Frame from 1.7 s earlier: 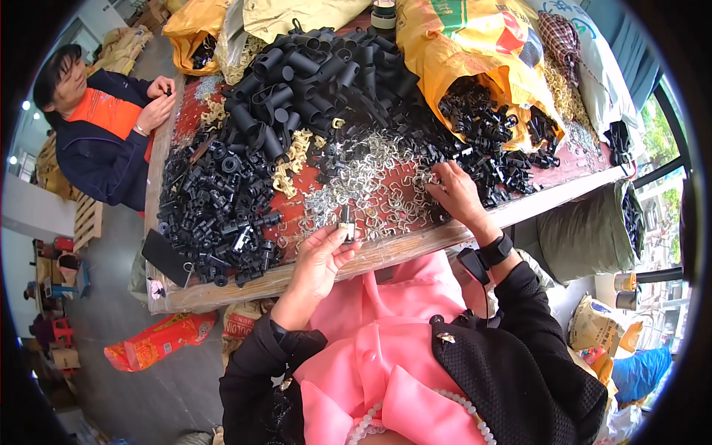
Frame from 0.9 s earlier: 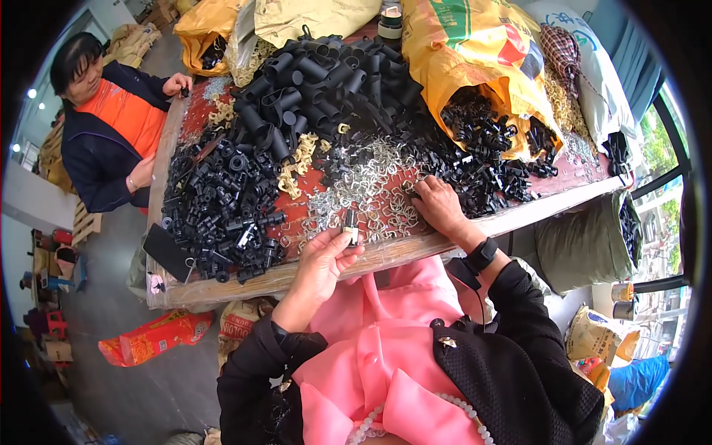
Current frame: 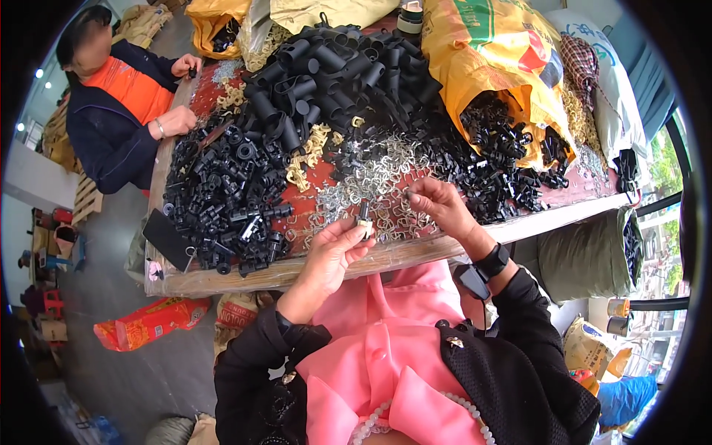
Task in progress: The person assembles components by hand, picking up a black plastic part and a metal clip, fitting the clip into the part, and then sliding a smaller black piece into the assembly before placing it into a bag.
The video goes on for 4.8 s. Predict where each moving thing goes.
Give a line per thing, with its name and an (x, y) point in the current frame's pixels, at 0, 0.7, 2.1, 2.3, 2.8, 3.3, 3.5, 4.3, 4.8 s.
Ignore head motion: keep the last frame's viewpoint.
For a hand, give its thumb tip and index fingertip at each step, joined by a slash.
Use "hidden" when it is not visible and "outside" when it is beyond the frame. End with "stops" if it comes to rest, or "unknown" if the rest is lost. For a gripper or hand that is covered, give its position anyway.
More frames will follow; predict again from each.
black plastic valve body with cream clip: (364, 221) (374, 230) (382, 244) (381, 244) (357, 219) (353, 221) (363, 226) (368, 225) (376, 240)
small black plastic insert: (408, 195) (384, 235) hidden hidden hidden hidden hidden hidden hidden
black plastic tube sleeve: hidden hidden hidden hidden hidden (422, 116) (432, 130) (387, 199) (400, 225)
left hand: (356, 227)/(364, 223) (369, 243)/(374, 230) (372, 244)/(388, 242) (374, 241)/(386, 241) (347, 223)/(358, 216) (342, 228)/(347, 213) (352, 230)/(354, 214) (356, 227)/(360, 208) (366, 240)/(375, 223)
right hand: (410, 199)/(408, 196) (387, 243)/(385, 223) (384, 258)/(385, 233) (381, 262)/(381, 237) (411, 123)/(417, 117) (416, 114)/(430, 121) (429, 129)/(441, 130) (393, 212)/(389, 201) (393, 237)/(384, 217)

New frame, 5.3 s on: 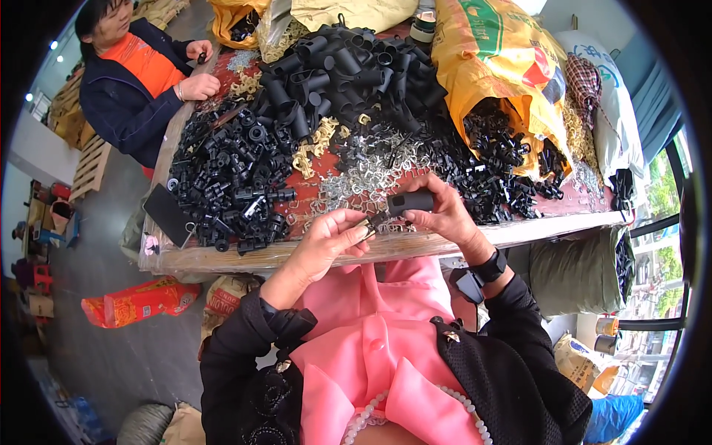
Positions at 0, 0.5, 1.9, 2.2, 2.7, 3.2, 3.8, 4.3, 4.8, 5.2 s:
black plastic tube sleeve: (411, 202) (400, 227) (417, 230) (494, 251) hidden hidden hidden hidden hidden hidden
black plastic valve body: (283, 195) (283, 195) (283, 195) (291, 194) (303, 193) (336, 204) (401, 209) (384, 230) (374, 218) (441, 239)
left hand: (363, 228)/(369, 218) (366, 231)/(372, 225) (383, 232)/(392, 215) (304, 208)/(301, 179) (302, 200)/(300, 190) (325, 203)/(318, 199) (387, 202)/(387, 196) (383, 234)/(380, 216) (378, 222)/(376, 217) (438, 242)/(432, 240)
right hand: (406, 220)/(407, 196) (397, 244)/(398, 218) (406, 257)/(402, 213) (483, 261)/(489, 246) (475, 254)/(474, 246) (399, 190)/(399, 186) (407, 222)/(408, 215) (392, 236)/(393, 226) (394, 224)/(392, 221) (443, 241)/(440, 235)

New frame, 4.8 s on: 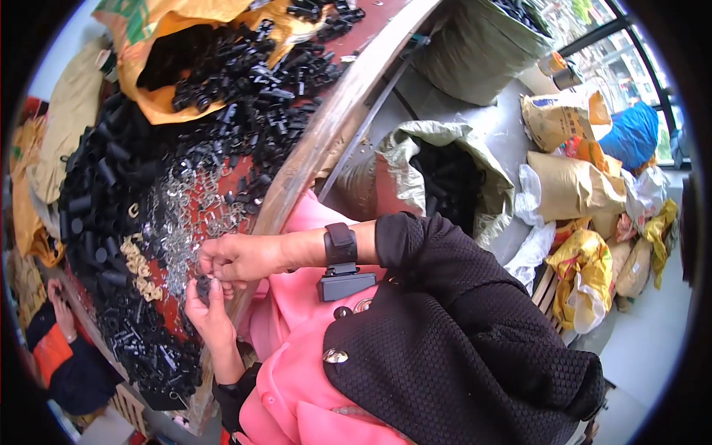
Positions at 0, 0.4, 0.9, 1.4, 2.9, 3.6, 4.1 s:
black plastic valve body: (204, 288) (255, 240) (288, 231) (286, 210) (271, 226) (278, 232) (274, 235)
green woven sack of black parts: (443, 180) (443, 180) (443, 180) (448, 201) (441, 190) (432, 165) (426, 167)
left hand: (215, 278)/(211, 274) (265, 235)/(260, 238) (294, 227)/(286, 226) (291, 211)/(283, 211) (282, 214)/(279, 212) (285, 216)/(284, 214) (286, 220)/(281, 215)
right hand: (216, 275)/(213, 274) (266, 229)/(258, 228) (304, 223)/(290, 217) (466, 240)/(465, 232) (406, 189)/(424, 171) (360, 153)/(363, 146) (342, 130)/(345, 131)

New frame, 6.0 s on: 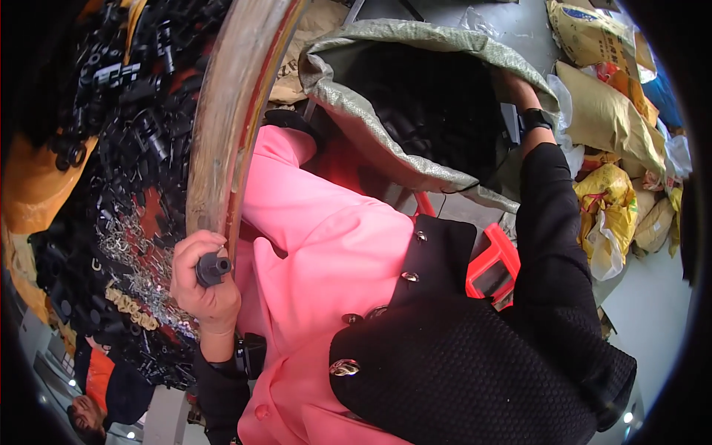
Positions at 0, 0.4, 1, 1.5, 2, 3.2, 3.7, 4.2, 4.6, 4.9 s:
black plastic valve body: (211, 268) (216, 270) (212, 265) (210, 264) (200, 266) (167, 326) (162, 334) (180, 348) (188, 358) (190, 356)
left hand: (219, 245)/(210, 243) (225, 251)/(214, 247) (229, 246)/(214, 244) (223, 245)/(214, 242) (213, 250)/(210, 247) (174, 335)/(174, 324) (167, 339)/(171, 330) (181, 354)/(176, 341) (184, 364)/(179, 346) (189, 366)/(184, 343)
right hand: (503, 79)/(495, 64) (464, 72)/(471, 60) (431, 194)/(421, 174) (454, 183)/(465, 154) (405, 160)/(404, 132) (178, 326)/(181, 320) (169, 338)/(170, 328) (186, 340)/(180, 347) (195, 353)/(186, 364) (205, 349)/(192, 356)

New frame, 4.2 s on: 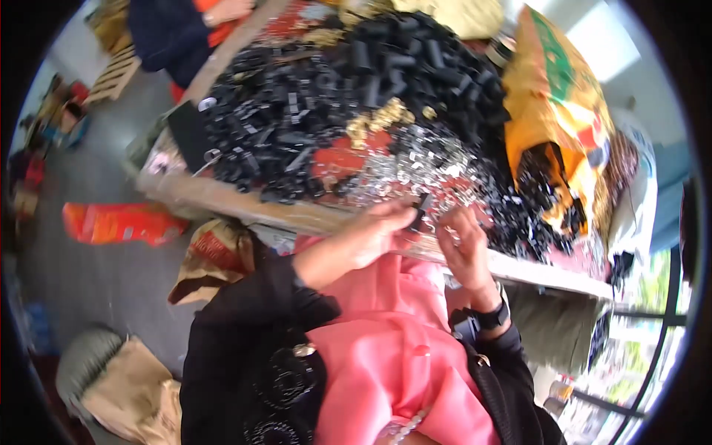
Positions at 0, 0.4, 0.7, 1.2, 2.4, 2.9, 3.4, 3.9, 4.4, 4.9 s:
black plastic valve body: (418, 212) (423, 224) (428, 229) (426, 218) (423, 194) (436, 203) (437, 206) (437, 210) (436, 212) (434, 222)
left hand: (411, 209)/(421, 209) (416, 215)/(430, 217) (425, 226)/(435, 226) (422, 222)/(430, 222) (414, 196)/(423, 197) (426, 206)/(435, 203) (426, 211)/(434, 204) (429, 216)/(434, 210) (425, 215)/(432, 212) (424, 222)/(431, 220)
right hand: (441, 232)/(442, 225) (430, 235)/(432, 227) (428, 245)/(434, 235) (427, 235)/(430, 228) (450, 222)/(459, 200) (431, 230)/(448, 197) (428, 235)/(438, 217) (428, 236)/(443, 217) (430, 237)/(441, 217) (431, 258)/(438, 230)

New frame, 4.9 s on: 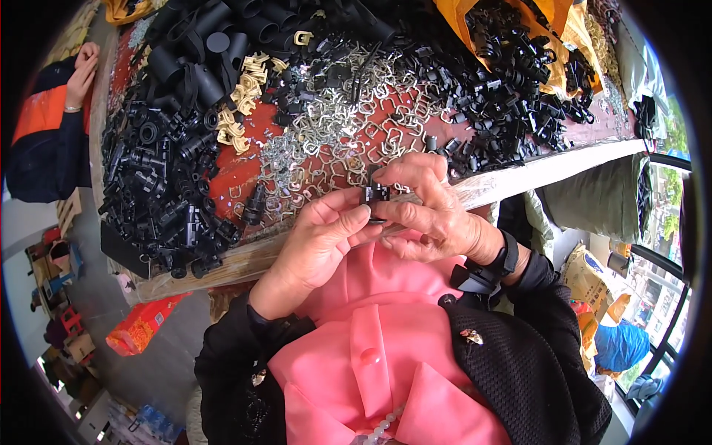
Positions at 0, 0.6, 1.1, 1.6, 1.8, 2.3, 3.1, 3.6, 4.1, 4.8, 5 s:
black plastic valve body: (375, 196) (378, 205) (377, 189) (365, 173) (348, 148) (349, 136) (358, 136) (366, 147) (362, 156) (361, 161) (376, 176)
small black plastic cap: (431, 142) (431, 142) (431, 142) (408, 119) (400, 112) (387, 129) hidden hidden hidden hidden hidden
left hand: (358, 209)/(372, 191) (360, 209)/(376, 197) (359, 199)/(373, 186) (349, 182)/(360, 172) (334, 160)/(346, 154) (335, 151)/(341, 141) (343, 154)/(356, 137) (346, 163)/(362, 149) (347, 174)/(359, 156) (342, 177)/(359, 160) (354, 189)/(374, 169)
right hand: (394, 239)/(382, 209) (401, 243)/(386, 216) (397, 233)/(385, 201) (406, 164)/(402, 132) (409, 125)/(407, 109) (393, 124)/(375, 121) (395, 133)/(385, 119) (386, 167)/(390, 152) (385, 176)/(390, 165) (400, 161)/(406, 160) (403, 188)/(405, 187)

